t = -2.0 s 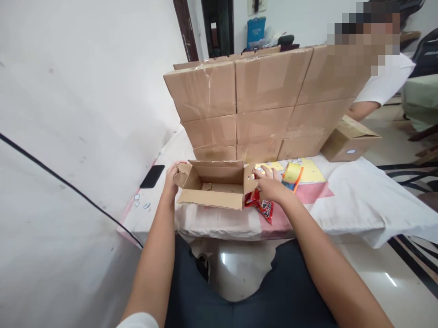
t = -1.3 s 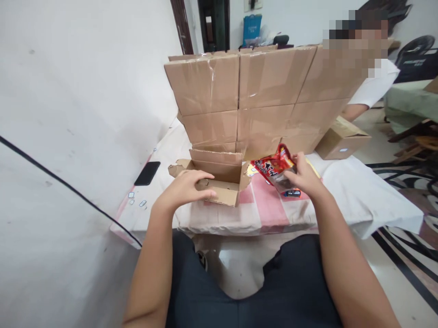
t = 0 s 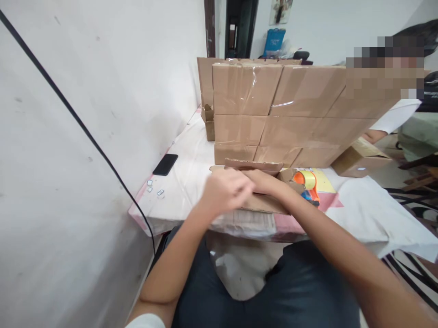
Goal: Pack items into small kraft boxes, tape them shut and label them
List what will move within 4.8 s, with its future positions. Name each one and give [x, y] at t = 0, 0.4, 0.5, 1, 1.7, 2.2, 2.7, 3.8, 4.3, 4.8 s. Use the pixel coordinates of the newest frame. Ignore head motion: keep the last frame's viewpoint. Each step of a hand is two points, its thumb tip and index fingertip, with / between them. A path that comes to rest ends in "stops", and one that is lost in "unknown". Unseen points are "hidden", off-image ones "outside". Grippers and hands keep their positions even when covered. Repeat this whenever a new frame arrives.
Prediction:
small kraft box: [252, 196] [255, 189] [256, 188] [258, 185] [255, 190] [259, 189] [260, 188] [265, 185] stops
orange and blue tape dispenser: [307, 187] [307, 187] [307, 187] [307, 187] [307, 187] [307, 187] [307, 187] [313, 196] [323, 207] [315, 204]
left hand: [246, 185]/[244, 187] [221, 171]/[222, 167] [226, 172]/[227, 166] [233, 175]/[237, 163] [232, 166]/[236, 167] [229, 199]/[238, 178] [236, 175]/[237, 168] [272, 190]/[268, 185] [314, 215]/[310, 210] [327, 216]/[322, 223]
right hand: [240, 182]/[239, 178] [307, 175]/[296, 173] [306, 174]/[292, 173] [279, 177]/[280, 164] [283, 203]/[282, 174] [281, 194]/[280, 169] [283, 189]/[284, 169] [321, 191]/[320, 185] [351, 202]/[332, 192] [335, 204]/[318, 206]

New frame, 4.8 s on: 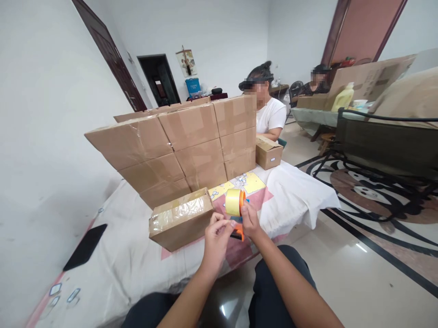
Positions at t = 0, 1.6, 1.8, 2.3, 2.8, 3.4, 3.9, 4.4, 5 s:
orange and blue tape dispenser: [235, 211] [253, 196] stops
strip of clear tape: hidden [221, 215] [219, 221] [213, 216] [173, 207] [174, 208] [173, 208] [178, 206] [181, 204]
left hand: [236, 222]/[237, 229] [222, 217]/[224, 220] [219, 220]/[220, 217] [212, 219]/[210, 218] [167, 218]/[169, 200] [168, 222]/[177, 205] [174, 216]/[171, 202] [177, 217]/[184, 210] [179, 216]/[185, 209]
right hand: [242, 205]/[237, 212] [252, 187]/[252, 187] [253, 186]/[256, 187] [218, 208]/[217, 212] [176, 201]/[180, 205] [180, 202]/[181, 204] [180, 200]/[182, 203] [188, 199]/[192, 197] [226, 198]/[223, 199]

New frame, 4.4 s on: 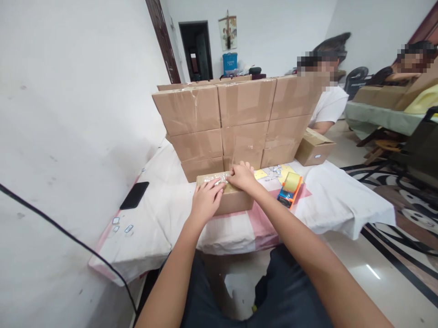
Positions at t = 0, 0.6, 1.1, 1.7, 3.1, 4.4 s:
small kraft box: [225, 193] [225, 193] [225, 193] [226, 189] [223, 188] [320, 151]
strip of clear tape: [223, 180] [226, 179] [226, 179] [226, 179] [224, 183] [328, 142]
small white and blue label: [258, 192] [258, 192] [253, 194] [245, 196] [236, 205] hidden
left hand: [221, 190]/[226, 186] [222, 190]/[226, 185] [221, 189]/[221, 184] [213, 185]/[214, 186] [236, 207]/[234, 196] [324, 203]/[359, 192]
right hand: [228, 177]/[232, 176] [262, 185]/[258, 186] [258, 191]/[256, 192] [244, 196]/[245, 198] [236, 203]/[237, 197] [328, 194]/[335, 183]

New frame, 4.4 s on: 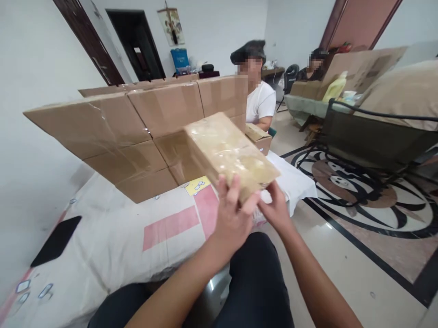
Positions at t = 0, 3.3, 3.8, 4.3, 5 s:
small kraft box: hidden hidden hidden [144, 210] [73, 229]
purple tissue pack: hidden hidden [98, 155] [25, 177] [75, 197]
left hand: [246, 203]/[259, 193] [83, 179]/[85, 177] [110, 162]/[102, 163] [15, 183]/outside unknown

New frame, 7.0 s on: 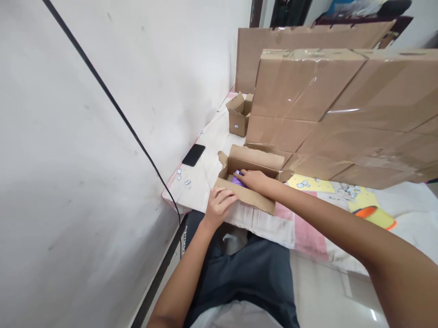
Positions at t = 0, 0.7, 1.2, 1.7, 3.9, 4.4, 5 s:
orange and blue tape dispenser: [375, 217] [375, 217] [375, 217] [375, 217] [317, 225] [333, 222] [327, 220]
small kraft box: [251, 179] [256, 196] [260, 194] [261, 199] [265, 193] stops
purple tissue pack: [239, 179] [249, 196] [249, 196] hidden hidden hidden hidden
left hand: [232, 199]/[240, 198] [222, 199]/[223, 181] [233, 199]/[233, 181] [234, 192]/[234, 179] [354, 265]/[351, 275] [356, 258]/[351, 275] [334, 258]/[328, 262]
right hand: [243, 182]/[234, 174] [305, 209]/[292, 195] [288, 197]/[287, 182] [304, 200]/[288, 200] [373, 240]/[334, 233] [395, 244]/[358, 247] [393, 238]/[354, 238]

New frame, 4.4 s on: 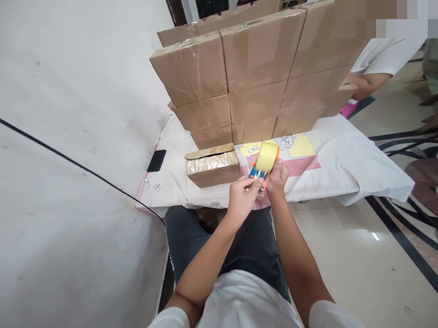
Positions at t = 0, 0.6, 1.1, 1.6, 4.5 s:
orange and blue tape dispenser: [264, 166] [260, 166] [255, 171] [259, 170] [283, 156]
strip of clear tape: hidden hidden hidden [246, 197] [223, 190]
left hand: [261, 180]/[262, 193] [254, 188]/[255, 193] [251, 195]/[248, 195] [250, 194]/[250, 202] [220, 183]/[230, 185]
right hand: [280, 159]/[272, 174] [278, 156]/[267, 169] [269, 163]/[263, 177] [277, 159]/[266, 170] [301, 150]/[293, 153]

